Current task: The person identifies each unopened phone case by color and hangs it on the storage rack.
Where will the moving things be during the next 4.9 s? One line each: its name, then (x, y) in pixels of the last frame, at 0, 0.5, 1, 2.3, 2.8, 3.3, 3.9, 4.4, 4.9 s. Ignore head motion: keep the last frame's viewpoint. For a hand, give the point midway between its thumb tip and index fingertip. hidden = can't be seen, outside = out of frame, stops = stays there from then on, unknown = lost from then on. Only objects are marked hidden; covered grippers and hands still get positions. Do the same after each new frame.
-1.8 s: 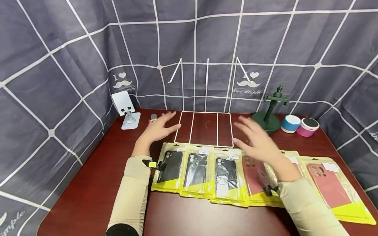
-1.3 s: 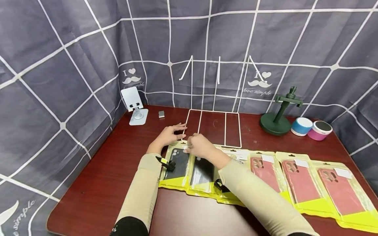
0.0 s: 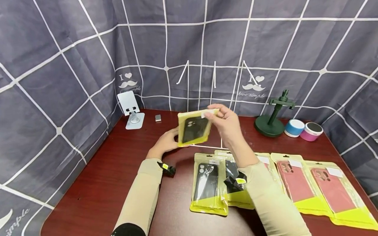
black phone case in yellow pouch: (195, 128) (217, 128) (219, 131) (216, 94) (214, 90) stops
right hand: (208, 110) (225, 99) (223, 101) (227, 75) (226, 72) (234, 83) (219, 155) (219, 159) (222, 158)

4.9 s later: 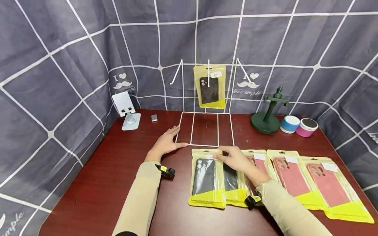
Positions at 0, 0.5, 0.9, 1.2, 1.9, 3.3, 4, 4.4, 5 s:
black phone case in yellow pouch: (207, 178) (208, 172) (208, 167) (208, 164) (216, 138) (206, 99) (206, 96) stops
right hand: (217, 157) (222, 153) (223, 149) (226, 146) (232, 119) (220, 81) (222, 81) (228, 86) (237, 126)

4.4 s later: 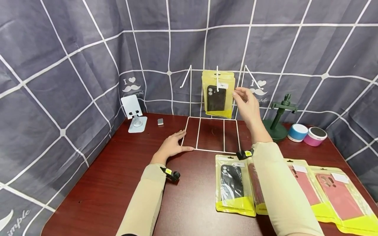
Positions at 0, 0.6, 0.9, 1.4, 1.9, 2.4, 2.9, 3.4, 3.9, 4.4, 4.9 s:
black phone case in yellow pouch: (233, 184) (233, 184) (233, 184) (233, 184) (235, 184) (236, 177) (237, 173) (236, 171) (237, 156) (234, 145) (227, 133)
right hand: (236, 91) (245, 131) (243, 155) (242, 162) (244, 162) (247, 156) (251, 151) (251, 149) (256, 139) (254, 127) (248, 114)

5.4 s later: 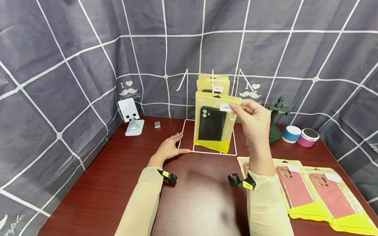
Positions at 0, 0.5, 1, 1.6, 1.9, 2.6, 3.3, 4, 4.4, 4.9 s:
black phone case in yellow pouch: (213, 123) (209, 117) (213, 114) (216, 120) (215, 116) (211, 107) stops
right hand: (235, 105) (225, 99) (227, 95) (228, 98) (229, 95) (225, 92) (232, 91) (243, 123) (261, 150) (268, 162)

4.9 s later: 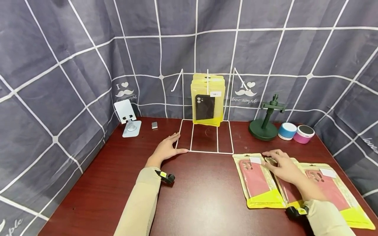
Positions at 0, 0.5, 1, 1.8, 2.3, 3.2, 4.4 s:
pink phone case in yellow pouch: (256, 180) (256, 180) (255, 177) (260, 162) (257, 150) (248, 117) (240, 100)
right hand: (265, 159) (263, 163) (265, 160) (273, 149) (268, 136) (261, 104) (250, 90)

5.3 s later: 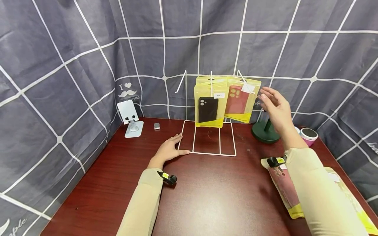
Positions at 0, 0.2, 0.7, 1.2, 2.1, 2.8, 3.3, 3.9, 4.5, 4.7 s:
pink phone case in yellow pouch: (286, 186) (286, 186) (286, 186) (286, 190) (289, 182) (295, 166) (293, 141) (269, 122) (254, 108) (250, 105)
right hand: (265, 92) (272, 105) (288, 158) (281, 170) (283, 166) (290, 153) (276, 128) (260, 109) (254, 101) (251, 100)

